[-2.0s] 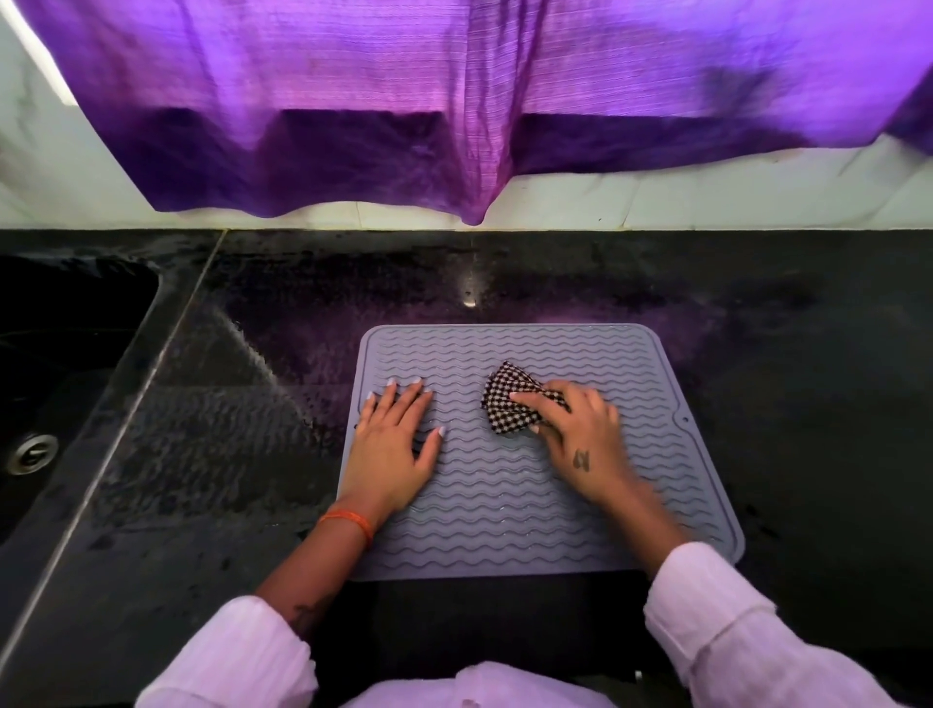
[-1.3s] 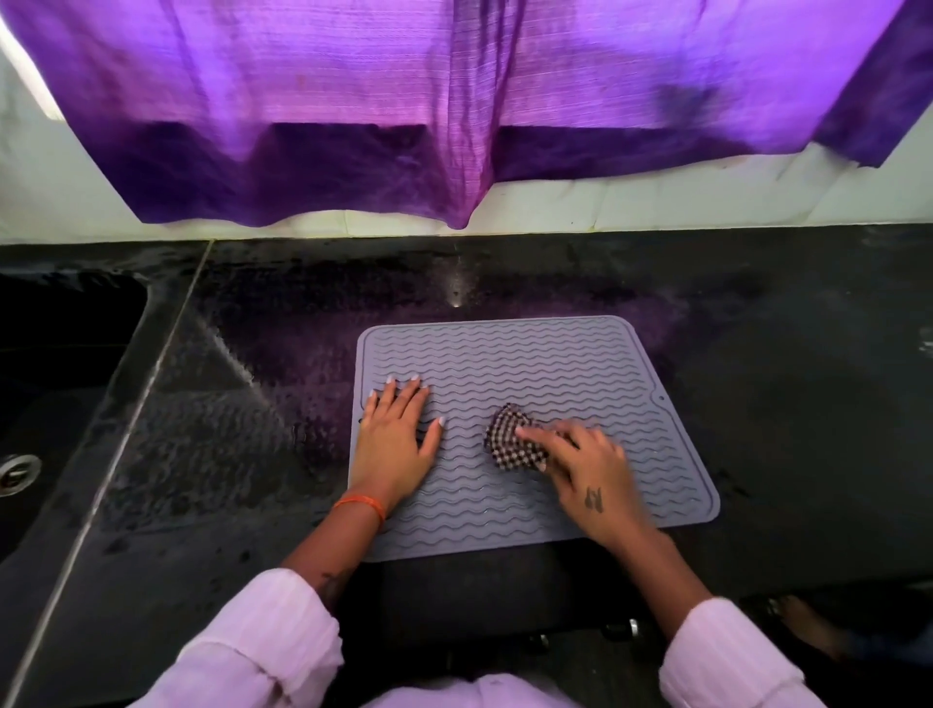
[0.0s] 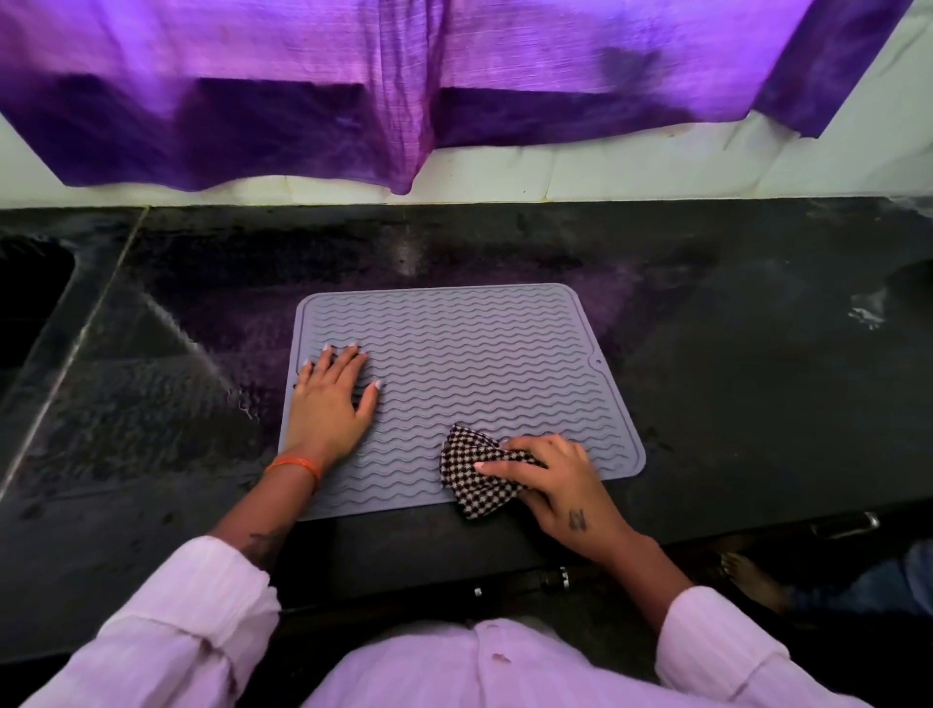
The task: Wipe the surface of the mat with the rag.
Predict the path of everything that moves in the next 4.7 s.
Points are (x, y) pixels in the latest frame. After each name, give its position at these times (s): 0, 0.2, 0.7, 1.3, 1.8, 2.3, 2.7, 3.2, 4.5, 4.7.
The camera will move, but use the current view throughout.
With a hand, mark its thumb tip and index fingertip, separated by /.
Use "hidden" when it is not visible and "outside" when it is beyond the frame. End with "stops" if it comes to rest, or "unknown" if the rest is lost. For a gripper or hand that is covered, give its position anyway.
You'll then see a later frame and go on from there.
black and white checkered rag: (483, 470) (507, 464) (510, 434) (501, 369) (500, 344) (499, 321) (499, 311) (506, 298) (549, 312) (552, 317)
left hand: (376, 379)/(363, 347) (387, 375)/(373, 343) (433, 366)/(406, 334) stops
right hand: (516, 481)/(481, 460) (542, 479)/(508, 454) (550, 451)/(507, 425) (535, 384)/(501, 361) (536, 349)/(500, 332) (535, 323)/(498, 307) (534, 312)/(498, 301) (540, 311)/(507, 284) (577, 341)/(555, 302) (581, 345)/(559, 305)

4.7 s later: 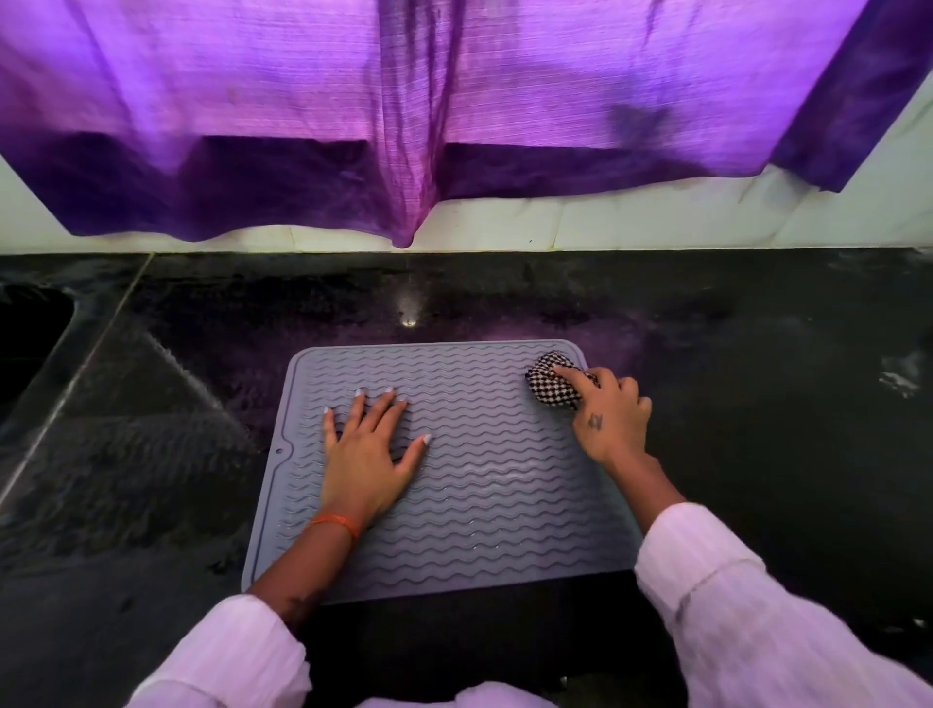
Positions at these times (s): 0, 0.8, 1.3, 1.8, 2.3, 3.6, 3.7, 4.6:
black and white checkered rag: (554, 378) (559, 424) (572, 458) (575, 477) (545, 496) (425, 503) (422, 504) (287, 545)
left hand: (426, 433)/(402, 395) (425, 433)/(401, 395) (423, 433)/(399, 397) (422, 434)/(400, 397) (420, 433)/(399, 397) (328, 437)/(329, 400) (295, 447)/(302, 407) (288, 455)/(242, 424)
right hand: (584, 409)/(562, 365) (590, 457)/(562, 409) (595, 504)/(571, 450) (598, 519)/(578, 463) (567, 541)/(542, 484) (416, 559)/(408, 501) (412, 556)/(405, 499) (277, 607)/(264, 552)

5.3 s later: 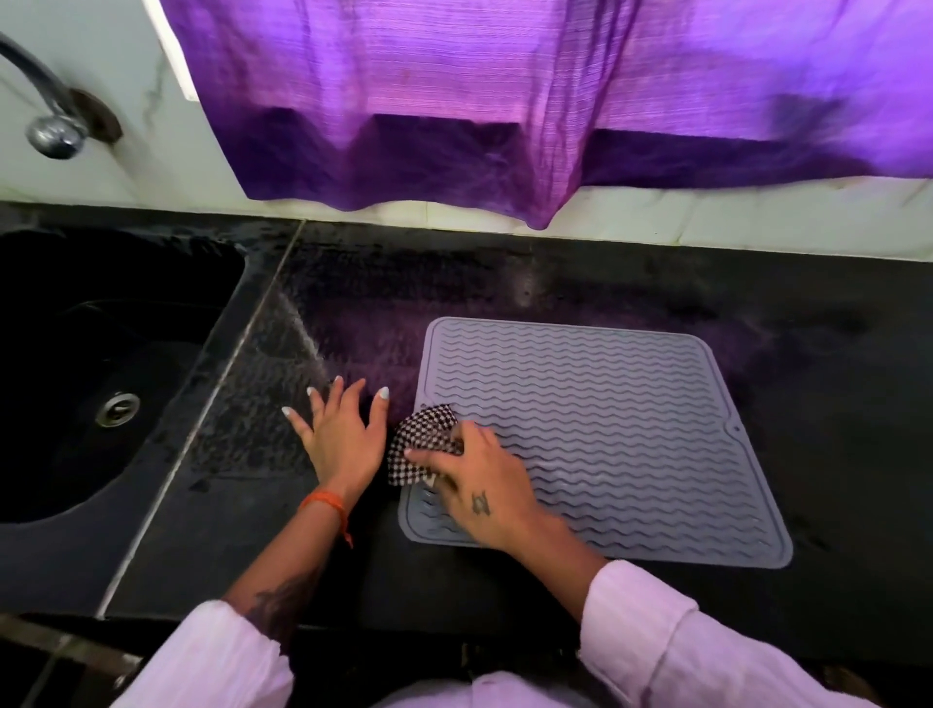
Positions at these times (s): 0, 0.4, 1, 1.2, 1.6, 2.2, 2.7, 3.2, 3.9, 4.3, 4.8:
black and white checkered rag: (424, 444) (437, 395) (445, 350) (443, 338) (452, 328) (504, 329) (603, 333) (719, 347) (473, 398) (603, 401) (742, 415)
left hand: (380, 389)/(357, 377) (398, 392)/(378, 364) (427, 396)/(386, 354) (429, 395)/(390, 352) (439, 397)/(397, 357) (428, 399)/(393, 360) (426, 399)/(391, 361) (427, 399)/(386, 360) (423, 401)/(380, 365) stops
right hand: (427, 476)/(404, 443) (439, 419)/(420, 393) (442, 382)/(432, 349) (444, 357)/(435, 328) (452, 359)/(449, 319) (508, 361)/(500, 321) (610, 352)/(605, 321) (719, 366)/(728, 342) (478, 426)/(476, 379) (607, 431)/(612, 384) (744, 440)/(756, 406)

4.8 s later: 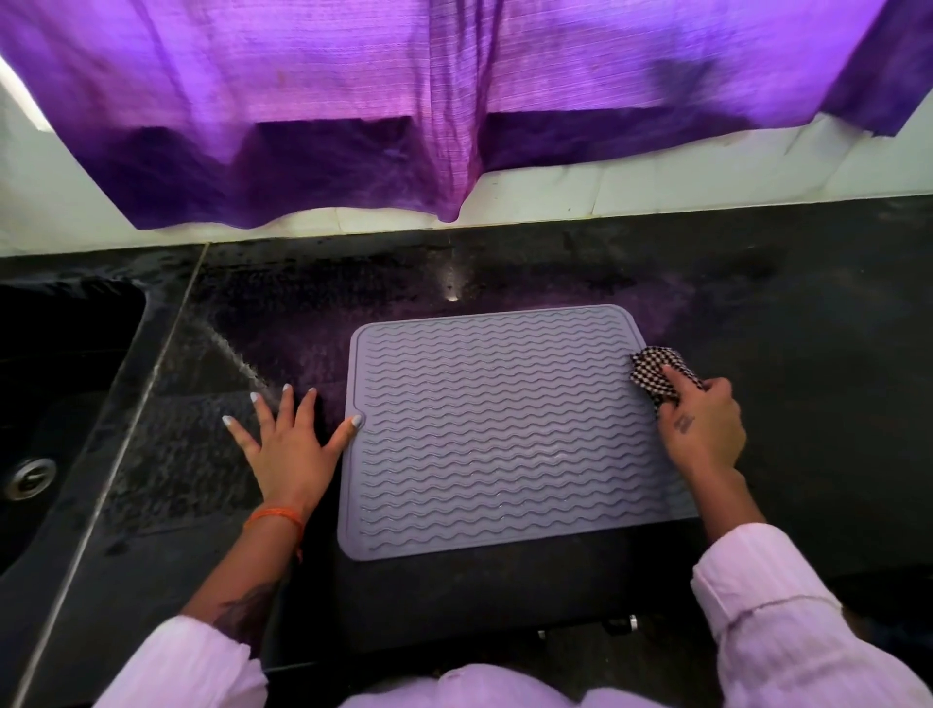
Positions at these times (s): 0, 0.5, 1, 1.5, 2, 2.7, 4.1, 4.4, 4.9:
black and white checkered rag: (662, 375) (377, 445) (453, 436) (627, 420) (517, 415) (498, 461) (652, 370) (667, 366) (651, 360)
right hand: (666, 399)/(673, 364) (385, 478)/(375, 425) (460, 469)/(455, 416) (625, 452)/(635, 407) (515, 439)/(527, 390) (497, 504)/(501, 447) (655, 397)/(640, 369) (673, 386)/(663, 370) (657, 387)/(639, 364)

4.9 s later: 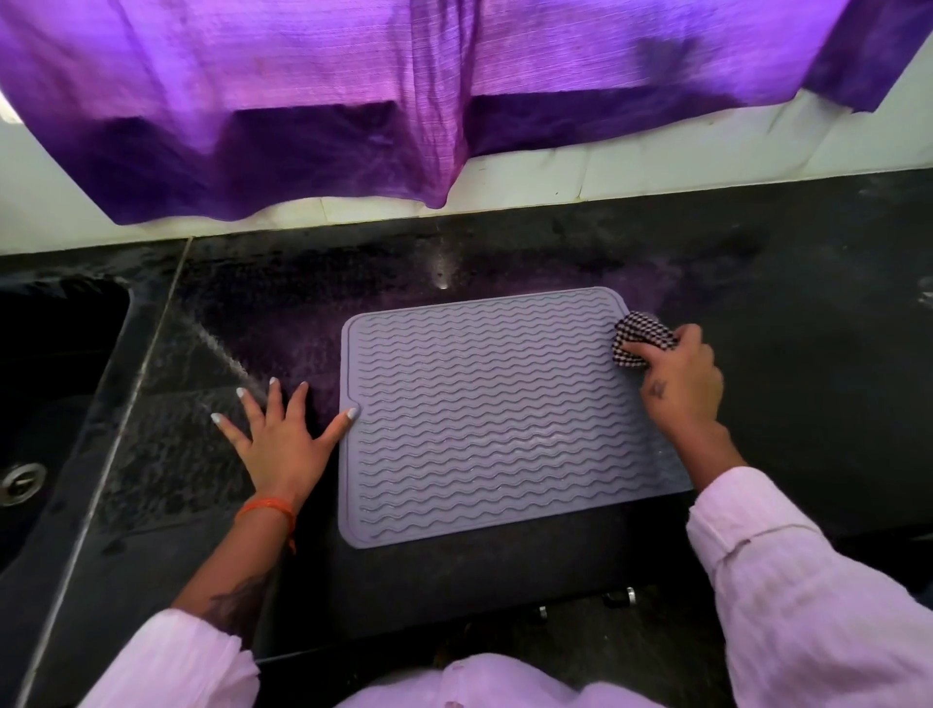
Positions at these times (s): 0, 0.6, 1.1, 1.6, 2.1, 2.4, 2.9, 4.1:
black and white checkered rag: (641, 339) (650, 342) (681, 356) (619, 333) (519, 347) (455, 336) (379, 318) (361, 370)
right hand: (649, 366)/(630, 343) (656, 362)/(649, 349) (703, 366)/(681, 339) (627, 337)/(592, 327) (530, 346)/(497, 347) (463, 339)/(444, 335) (408, 313)/(369, 288) (383, 376)/(345, 356)

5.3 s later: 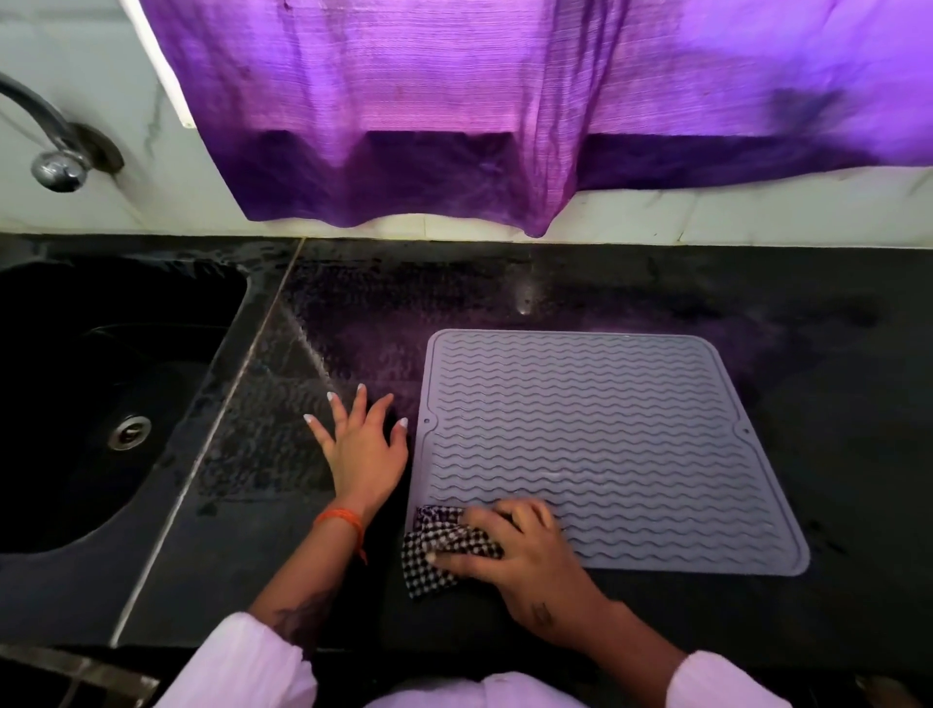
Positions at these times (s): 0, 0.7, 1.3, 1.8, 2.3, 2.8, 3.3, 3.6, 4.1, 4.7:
black and white checkered rag: (445, 547) (515, 549) (536, 486) (537, 413) (536, 371) (550, 337) (565, 330) (591, 332) (602, 362) (608, 415)
left hand: (400, 416)/(386, 389) (446, 425)/(435, 385) (472, 421)/(451, 377) stops
right hand: (478, 563)/(429, 547) (546, 551)/(503, 537) (571, 516)/(522, 484) (570, 429)/(526, 406) (563, 375)/(526, 361) (573, 349)/(539, 327) (590, 340)/(553, 319) (616, 346)/(583, 323) (634, 381)/(595, 357) (641, 438)/(600, 409)

